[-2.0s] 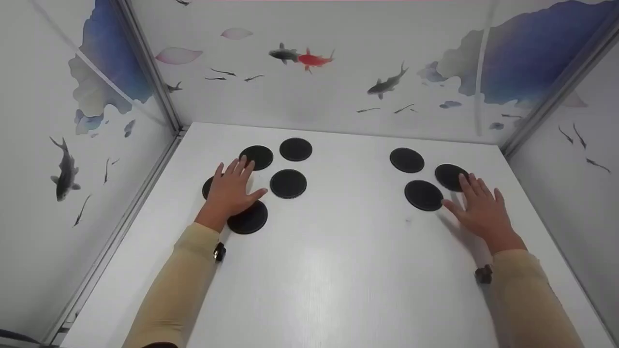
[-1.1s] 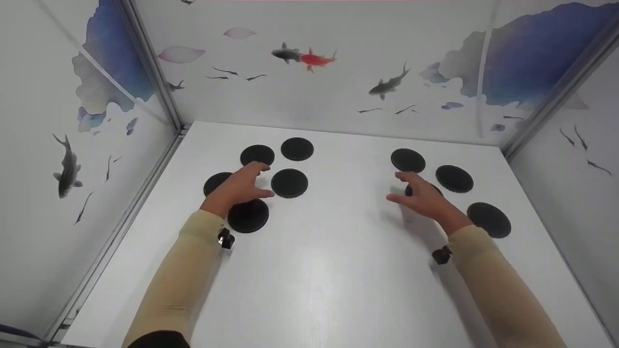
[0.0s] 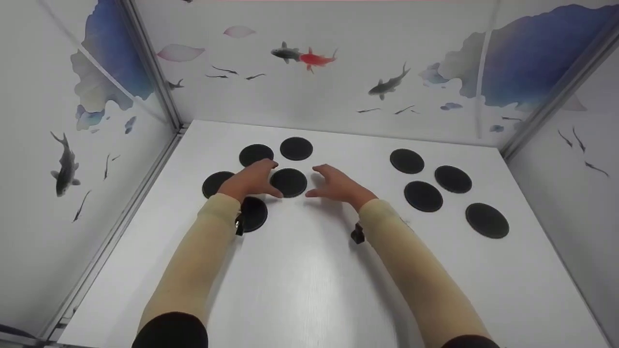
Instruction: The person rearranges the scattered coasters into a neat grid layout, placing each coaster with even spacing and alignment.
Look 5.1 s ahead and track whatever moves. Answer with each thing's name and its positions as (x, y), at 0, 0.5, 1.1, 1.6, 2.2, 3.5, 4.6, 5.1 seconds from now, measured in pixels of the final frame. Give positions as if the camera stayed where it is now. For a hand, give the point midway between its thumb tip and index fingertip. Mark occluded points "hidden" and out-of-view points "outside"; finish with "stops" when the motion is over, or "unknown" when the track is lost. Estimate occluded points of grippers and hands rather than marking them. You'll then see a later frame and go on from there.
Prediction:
round black coaster: (288, 183) (289, 182) (289, 183) (289, 182) (290, 183) (303, 176) (320, 175) (320, 177)
left hand: (285, 181) (288, 184) (289, 184) (290, 186) (291, 189) (301, 179) (317, 176) (318, 181)
right hand: (315, 182) (303, 184) (297, 185) unknown

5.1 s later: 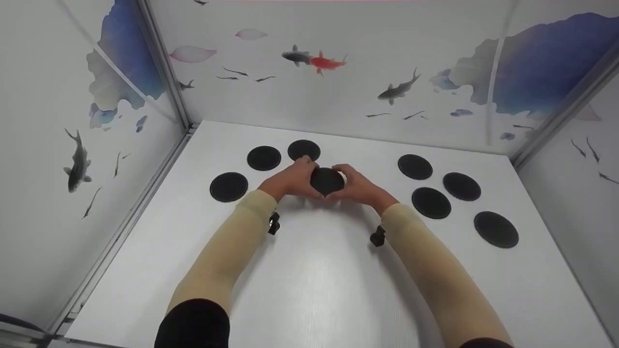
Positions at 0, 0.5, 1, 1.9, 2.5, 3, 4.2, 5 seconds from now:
left hand: (325, 184) (325, 192) (326, 195) (325, 195) (325, 196) (326, 196) (302, 190) (258, 208)
right hand: (334, 184) (335, 189) (334, 191) (333, 192) (334, 191) (334, 192) (315, 197) (283, 220)

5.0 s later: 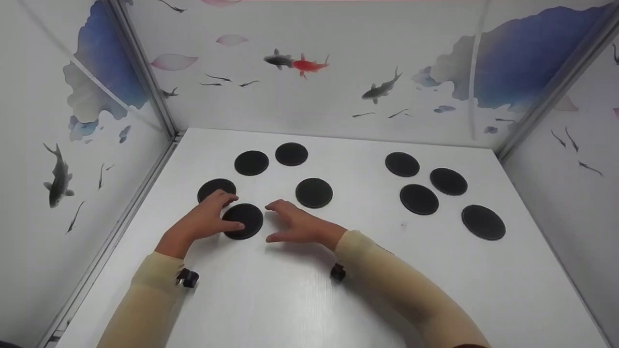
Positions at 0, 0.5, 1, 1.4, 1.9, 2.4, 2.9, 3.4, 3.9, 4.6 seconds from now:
round black coaster: (242, 221) (242, 221) (242, 221) (242, 221) (242, 220) (242, 220) (244, 220) (244, 217) (253, 211) (278, 202)
left hand: (247, 213) (241, 220) (243, 221) (243, 223) (245, 224) (247, 224) (247, 225) (249, 223) (257, 217) (279, 207)
right hand: (272, 224) (266, 222) (256, 224) (255, 222) (253, 221) (252, 222) (253, 224) (254, 222) (262, 217) (286, 207)

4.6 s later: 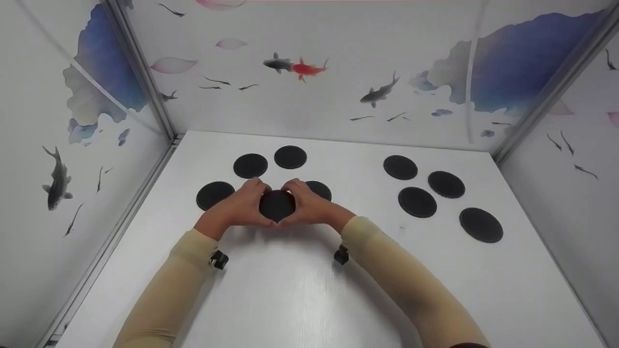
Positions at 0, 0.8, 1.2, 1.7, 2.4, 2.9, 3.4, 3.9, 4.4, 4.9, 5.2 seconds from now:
round black coaster: (277, 205) (309, 195) (322, 191) (336, 185) (349, 181) (356, 180) (356, 184) (353, 190) stops
left hand: (278, 210) (309, 200) (322, 196) (334, 190) (348, 186) (354, 185) (355, 188) (352, 193) (351, 197) stops
right hand: (285, 210) (314, 200) (327, 197) (340, 191) (354, 188) (359, 186) (360, 190) (359, 195) (358, 198) stops

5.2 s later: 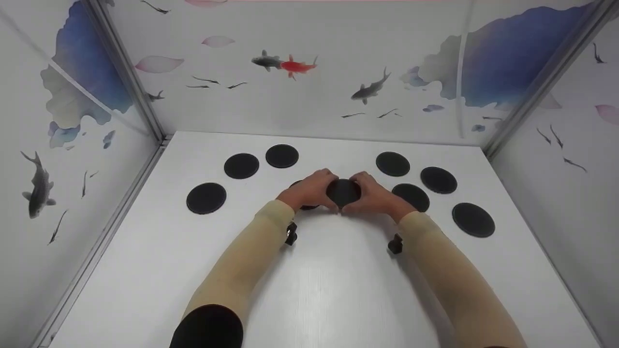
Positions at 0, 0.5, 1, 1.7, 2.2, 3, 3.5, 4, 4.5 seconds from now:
left hand: (343, 199) (343, 200) (342, 200) (342, 200) (342, 200) (344, 188) (342, 185) (354, 187) (387, 191)
right hand: (350, 198) (349, 200) (349, 200) (350, 199) (350, 200) (352, 193) (363, 189) (376, 188) (409, 192)

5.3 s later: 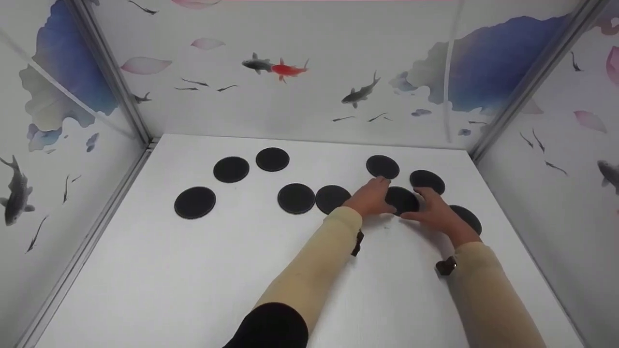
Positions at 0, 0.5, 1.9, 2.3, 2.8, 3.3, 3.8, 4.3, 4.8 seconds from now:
round black coaster: (401, 200) (403, 201) (403, 201) (400, 198) (392, 195) (383, 195) (375, 196) stops
left hand: (395, 196) (397, 202) (401, 207) (397, 205) (390, 198) (382, 198) (372, 200) stops
right hand: (411, 202) (410, 206) (409, 205) (407, 203) (400, 200) (391, 199) (384, 200) stops

